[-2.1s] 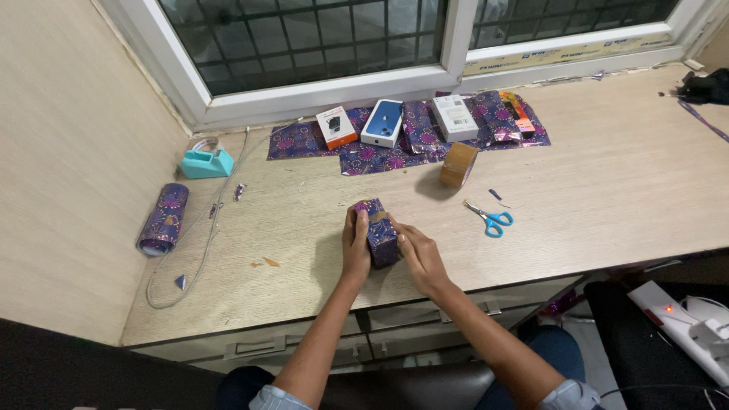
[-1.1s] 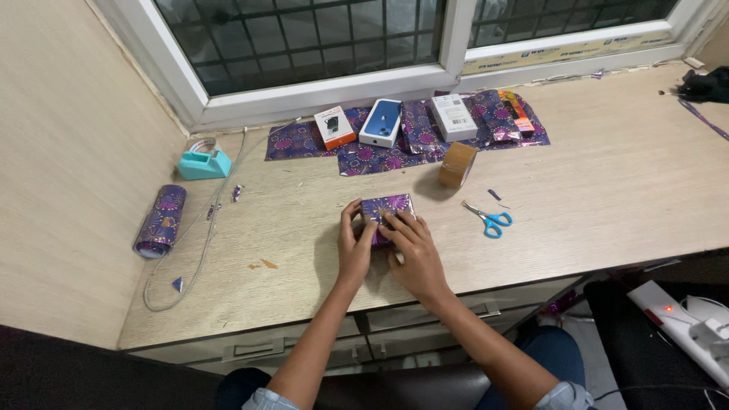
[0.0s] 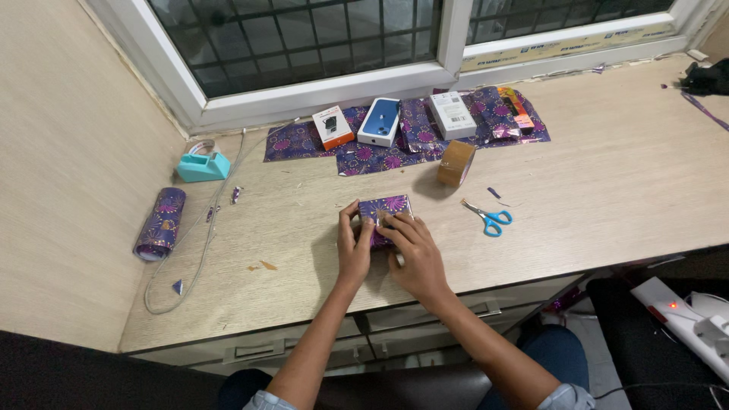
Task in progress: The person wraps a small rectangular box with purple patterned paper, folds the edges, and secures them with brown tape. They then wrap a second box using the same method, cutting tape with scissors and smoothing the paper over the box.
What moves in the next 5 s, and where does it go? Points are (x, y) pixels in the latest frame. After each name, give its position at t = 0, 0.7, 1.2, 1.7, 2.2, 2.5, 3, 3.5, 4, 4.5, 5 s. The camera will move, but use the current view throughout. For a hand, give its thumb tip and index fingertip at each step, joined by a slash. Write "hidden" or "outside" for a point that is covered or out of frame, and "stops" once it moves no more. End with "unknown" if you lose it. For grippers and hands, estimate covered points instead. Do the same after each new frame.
right hand: (394, 253)/(381, 228) (397, 229)/(415, 198) (396, 231)/(416, 199) (397, 230)/(415, 200) (405, 221)/(416, 198) (404, 222)/(415, 198) (404, 223)/(414, 201) (401, 221)/(412, 200) (407, 222)/(412, 201) (402, 220)/(409, 198) (409, 222)/(411, 204)

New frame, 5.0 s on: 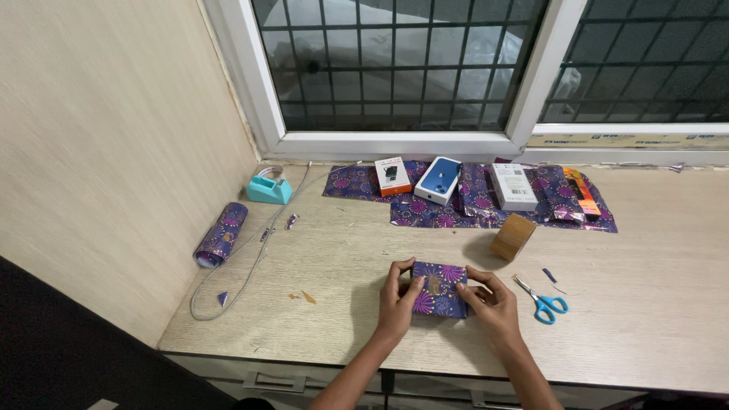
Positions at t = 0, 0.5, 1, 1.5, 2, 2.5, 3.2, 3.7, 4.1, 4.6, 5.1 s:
small box wrapped in purple patterned paper: (439, 289) (445, 274) (442, 276) (439, 273) (428, 272) (420, 276) (420, 276) (401, 263) (349, 251) (372, 243) (433, 257)
left hand: (422, 278)/(417, 262) (427, 280)/(417, 258) (423, 280)/(412, 258) (418, 278)/(412, 264) (412, 295)/(406, 277) (412, 303)/(392, 265) (422, 305)/(408, 270) (405, 289)/(388, 260) (353, 273)/(337, 247) (361, 273)/(365, 247) (423, 287)/(411, 252)
right hand: (460, 289)/(465, 270) (462, 295)/(475, 264) (462, 291)/(469, 272) (464, 292)/(465, 284) (456, 297)/(456, 288) (449, 298)/(447, 283) (446, 304)/(447, 290) (509, 299)/(507, 287) (512, 300)/(518, 301) (477, 307)/(483, 295) (451, 276)/(457, 255)

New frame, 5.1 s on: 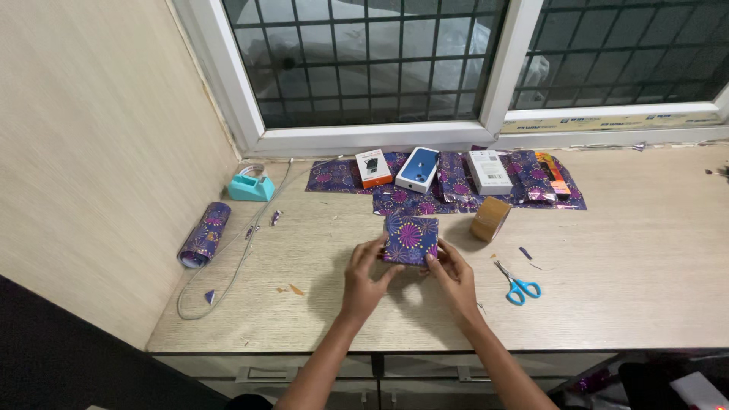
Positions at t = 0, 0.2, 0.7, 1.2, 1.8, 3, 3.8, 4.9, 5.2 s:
left hand: (403, 270)/(388, 237) (381, 249)/(371, 233) (384, 257)/(381, 241) (386, 257)/(383, 247) (387, 261)/(381, 244) (394, 270)/(380, 235) (389, 263)/(383, 240) (384, 258)/(369, 233) (388, 265)/(385, 242)
right hand: (428, 257)/(434, 237) (429, 259)/(432, 242) (436, 258)/(434, 248) (438, 257)/(435, 249) (444, 256)/(437, 248) (419, 269)/(429, 239) (426, 269)/(430, 253) (432, 264)/(432, 246) (432, 267)/(433, 247)

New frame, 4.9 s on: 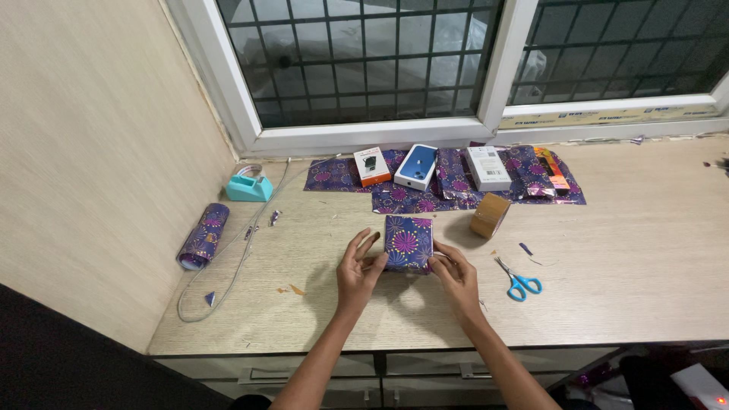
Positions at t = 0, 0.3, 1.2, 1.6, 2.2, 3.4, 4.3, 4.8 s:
small box wrapped in purple patterned paper: (408, 244) (411, 242) (412, 242) (405, 237) (316, 222) (278, 212) stops
left hand: (385, 255)/(369, 231) (389, 263)/(385, 239) (385, 260)/(383, 241) (386, 253)/(377, 232) (296, 228)/(290, 224) (290, 230)/(266, 206) (350, 228)/(334, 212) (361, 225)/(345, 203)
right hand: (433, 261)/(432, 243) (432, 264)/(433, 244) (433, 263)/(434, 251) (432, 261)/(434, 236) (430, 266)/(422, 255) (426, 268)/(419, 260) (425, 271)/(419, 262) (418, 279)/(412, 272)

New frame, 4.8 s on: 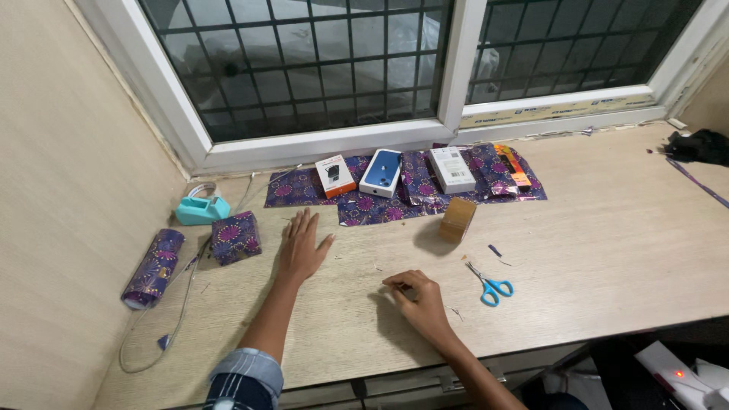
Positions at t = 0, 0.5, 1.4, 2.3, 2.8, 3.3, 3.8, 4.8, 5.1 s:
white and orange charger box: (335, 177) (335, 177) (335, 177) (335, 177) (380, 244) (369, 245) (373, 247) (348, 255) (374, 249)
small sheet of purple wrapping paper: (306, 187) (304, 190) (309, 197) (333, 247) (350, 256) (363, 257) (367, 258) (379, 258) (371, 259)
left hand: (332, 236)/(314, 213) (336, 240)/(312, 208) (338, 238)/(312, 217) (360, 296)/(343, 272) (330, 304)/(355, 285) (340, 290)/(336, 279) (341, 289)/(339, 280) (341, 287)/(326, 255) (339, 287)/(328, 261)
right hand: (392, 290)/(386, 283) (391, 297)/(386, 292) (389, 282)/(383, 275) (390, 278)/(387, 266) (375, 285)/(385, 262) (379, 279)/(377, 253) (370, 279)/(369, 258) (347, 283)/(346, 261) (371, 277)/(371, 257)

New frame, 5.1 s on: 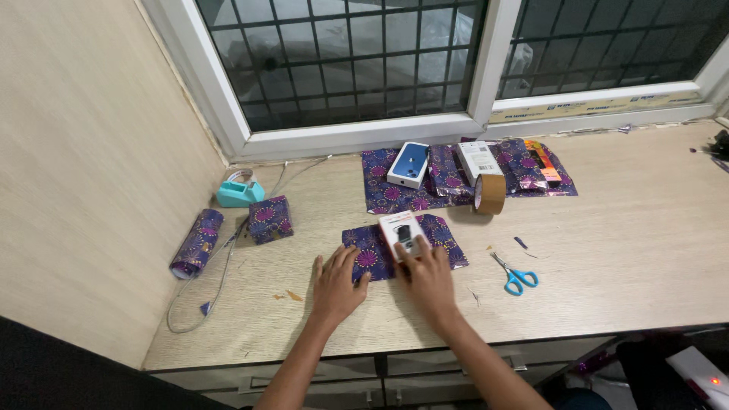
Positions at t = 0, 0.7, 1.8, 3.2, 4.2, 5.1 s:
white and orange charger box: (404, 237) (475, 222) (491, 221) (421, 249) (409, 245) (410, 246)
small sheet of purple wrapping paper: (401, 247) (410, 251) (401, 253) (404, 257) (416, 245) (423, 246)
left hand: (366, 275)/(356, 250) (372, 283)/(364, 250) (365, 274)/(358, 274) (371, 256)/(349, 247) (388, 265)/(371, 275) (400, 268)/(378, 269)
right hand: (397, 267)/(397, 247) (482, 247)/(492, 229) (521, 249)/(509, 233) (424, 273)/(430, 254) (420, 276)/(418, 258) (420, 280)/(420, 262)

